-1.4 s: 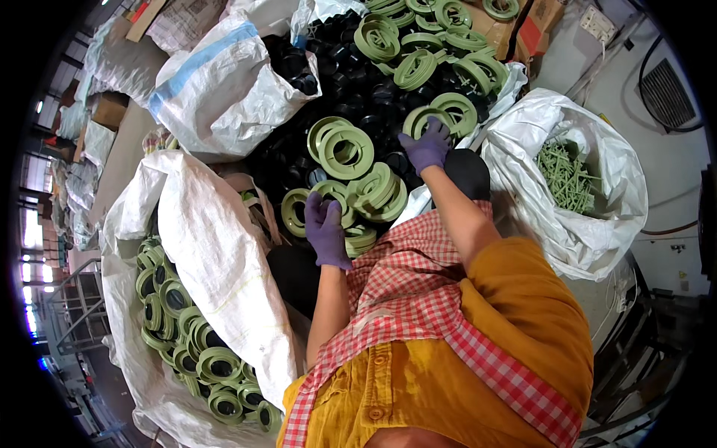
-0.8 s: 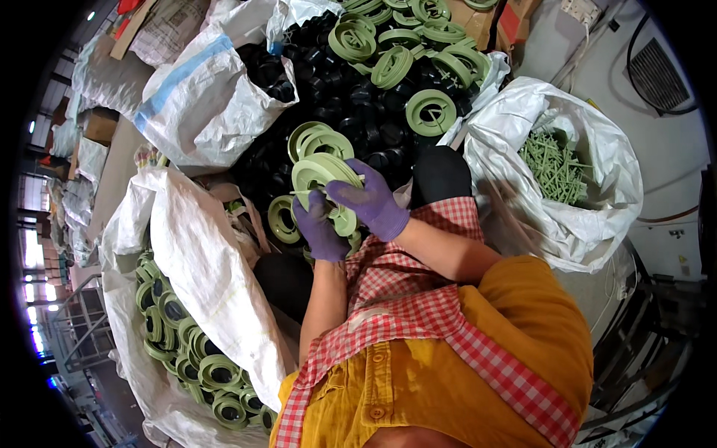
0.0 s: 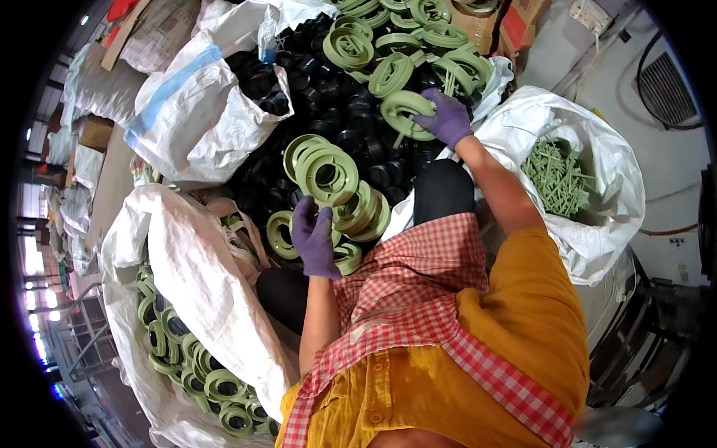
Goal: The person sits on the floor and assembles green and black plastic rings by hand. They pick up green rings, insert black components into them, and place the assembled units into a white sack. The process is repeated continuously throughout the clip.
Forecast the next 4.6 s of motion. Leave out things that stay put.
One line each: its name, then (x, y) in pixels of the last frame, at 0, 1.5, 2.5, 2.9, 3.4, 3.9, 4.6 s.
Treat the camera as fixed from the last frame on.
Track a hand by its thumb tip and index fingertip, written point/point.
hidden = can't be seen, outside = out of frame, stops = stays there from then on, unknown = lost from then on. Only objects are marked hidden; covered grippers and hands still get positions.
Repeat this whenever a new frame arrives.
green plastic ring: (409, 114) (292, 198) (335, 188) (334, 175) hidden hidden hidden
green plastic ring: (391, 75) (391, 75) (394, 75) (373, 101) (338, 163) (307, 166) (310, 152)
green plastic ring: (454, 74) (454, 74) (454, 74) (454, 74) (454, 74) (459, 57) (385, 92)
left hand: (331, 213)/(309, 197) (273, 207)/(278, 194) (350, 216)/(339, 198) (338, 180)/(310, 161) (318, 171)/(322, 162) (293, 177)/(288, 175) (379, 124)/(345, 101)
right hand: (416, 122)/(422, 98) (510, 142)/(514, 128) (403, 92)/(390, 82) (372, 116)/(378, 102) (344, 191)/(329, 151) (439, 69)/(446, 60) (414, 97)/(409, 82)

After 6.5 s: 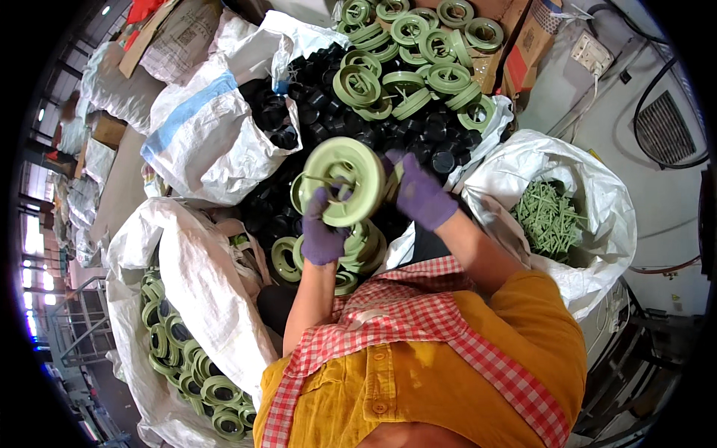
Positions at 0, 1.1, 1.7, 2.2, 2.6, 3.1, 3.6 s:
green plastic ring: (342, 181) (380, 204) (393, 221) stops
green plastic ring: (411, 104) (411, 104) (357, 161) (352, 171) (368, 176) (360, 190) (328, 187)
green plastic sprue: hidden hidden (351, 159) (344, 173) (368, 176) (353, 193) (328, 190)
left hand: (322, 193)/(337, 178) (376, 207)/(369, 187) (349, 172)/(351, 158) (337, 177)/(332, 165) (366, 192)/(359, 165) (349, 186)/(346, 174) (294, 185)/(308, 168)
right hand: (393, 170)/(389, 153) (423, 101)/(443, 105) (387, 172)/(390, 152) (382, 173)/(385, 157) (403, 162)/(379, 157) (378, 186)/(372, 162) (365, 155)/(345, 162)

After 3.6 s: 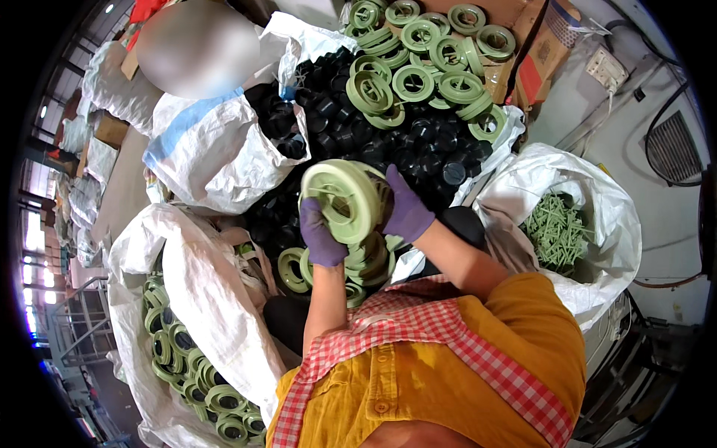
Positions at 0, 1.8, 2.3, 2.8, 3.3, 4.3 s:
green plastic ring: (369, 92) (302, 215) (368, 214) stops
green plastic ring: (385, 114) (385, 114) (382, 107) (334, 154) (357, 207) (337, 216)
green plastic sprue: hidden hidden hidden (334, 162) (357, 209) (387, 225)
left hand: (305, 198)/(318, 180) (286, 215)/(306, 197) (356, 219)/(335, 199) (333, 192)/(306, 173) (338, 221)/(338, 199) (321, 219)/(336, 204)
right hand: (379, 169)/(357, 174) (379, 182)/(367, 166) (376, 130)/(384, 108) (352, 194)/(346, 163) (402, 178)/(356, 183) (393, 229)/(391, 209)

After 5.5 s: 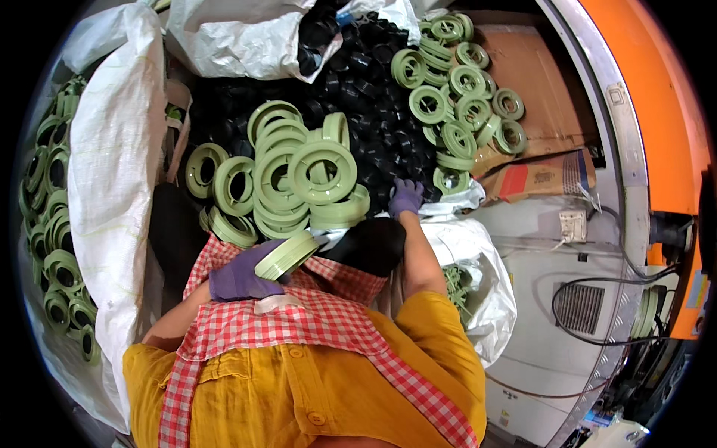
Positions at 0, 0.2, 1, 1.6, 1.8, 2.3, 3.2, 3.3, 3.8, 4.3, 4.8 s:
green plastic ring: (323, 171) (323, 171) (323, 171) (323, 171) (323, 171) (323, 171) (309, 184) (300, 203) (311, 194) (259, 142) hidden
green plastic ring: (287, 255) (278, 246) (280, 241) (302, 192) (301, 190) hidden hidden hidden hidden hidden hidden
black plastic insert: hidden (415, 188) (298, 240) (319, 194) (314, 194) hidden hidden hidden hidden hidden hidden
black plastic insert: hidden hidden hidden hidden hidden hidden hidden (317, 215) (326, 205) (275, 152) hidden
left hand: (281, 292)/(291, 245) (277, 280)/(282, 234) (297, 221)/(313, 209) (315, 222)/(309, 181) (311, 219)/(310, 193) (314, 221)/(330, 187) (316, 229)/(307, 179) (312, 233)/(323, 203) (321, 235)/(304, 177) (273, 186)/(266, 162) (342, 175)/(369, 154)
right hand: (396, 190)/(399, 181) (400, 192)/(405, 184) (302, 247)/(299, 235) (320, 222)/(342, 179) (316, 228)/(319, 190) (366, 170)/(371, 154) (313, 202)/(314, 175) (310, 233)/(307, 210) (319, 223)/(336, 181) (339, 188)/(347, 170) (370, 183)/(389, 161)

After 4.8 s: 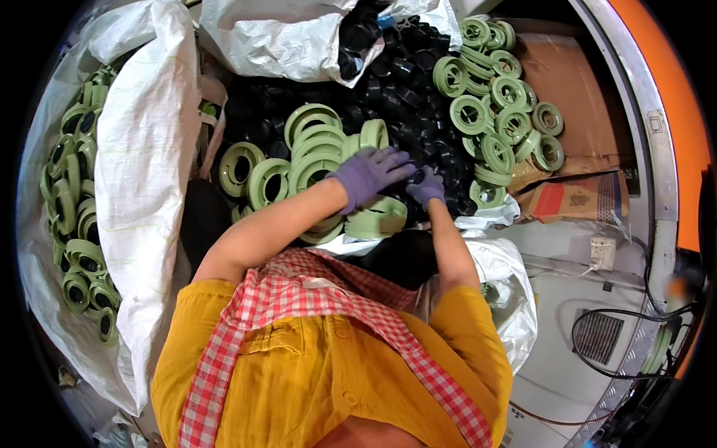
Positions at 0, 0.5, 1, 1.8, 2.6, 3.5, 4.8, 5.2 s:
green plastic ring: (374, 138) (353, 137) (351, 183) (351, 205) (340, 199) hidden hidden hidden
green plastic ring: (352, 147) (352, 147) (352, 147) (352, 147) (352, 147) (349, 153) (342, 208) (349, 194)
black plastic insert: hidden (418, 175) (371, 196) (367, 210) (355, 211) hidden hidden hidden
black plastic insert: hidden hidden hidden hidden hidden (421, 143) (352, 227) (360, 213)
left hand: (381, 185)/(409, 166) (363, 161)/(353, 133) (350, 219)/(333, 175) (356, 237)/(354, 189) (349, 228)/(337, 185) (351, 181)/(361, 162) (349, 225)/(350, 210) (349, 229)/(347, 194)
right hand: (407, 192)/(427, 170) (411, 179)/(419, 169) (348, 211)/(371, 176) (353, 238)/(358, 208) (349, 228)/(347, 214) (422, 140)/(423, 134) (348, 231)/(349, 210) (343, 234)/(347, 199)

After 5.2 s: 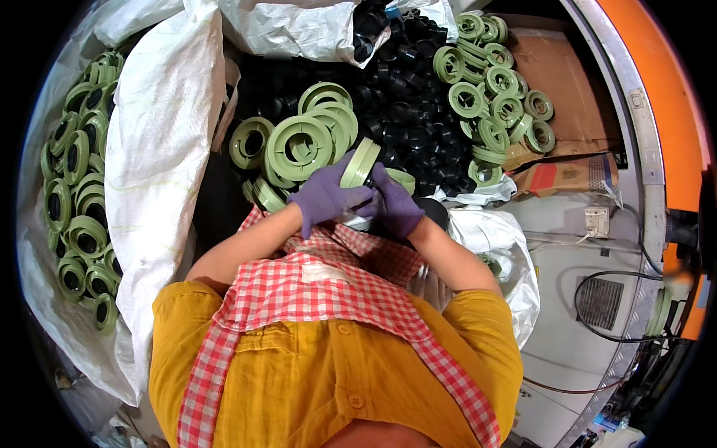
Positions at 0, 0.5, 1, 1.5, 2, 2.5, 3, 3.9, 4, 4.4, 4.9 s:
green plastic ring: (299, 147) (299, 147) (299, 147) (290, 148) (331, 198) (325, 152) (322, 185) (325, 156) (326, 160) (140, 59) hidden
green plastic ring: (360, 165) (352, 155) (53, 149) hidden hidden hidden hidden hidden hidden hidden hidden
black plastic insert: (372, 179) (368, 158) (48, 154) hidden hidden hidden hidden hidden hidden hidden hidden
black plastic insert: hidden hidden hidden (403, 141) (341, 205) (342, 157) (328, 184) (344, 161) (313, 142) (144, 59) hidden
left hand: (365, 191)/(360, 162) (361, 184)/(352, 152) (299, 149)/(278, 114) (310, 182)/(303, 135) (343, 198)/(349, 179) (338, 178)/(329, 149) (331, 175)/(334, 169) (342, 184)/(325, 151) (343, 185)/(327, 157) (268, 126)/(250, 95) (326, 168)/(326, 140)
right hand: (355, 201)/(357, 170) (370, 179)/(365, 175) (384, 149)/(398, 145) (387, 148)/(393, 142) (347, 211)/(352, 202) (349, 201)/(355, 205) (341, 198)/(329, 185) (341, 188)/(345, 157) (335, 188)/(343, 146) (368, 140)/(376, 123) (373, 132)/(380, 133)

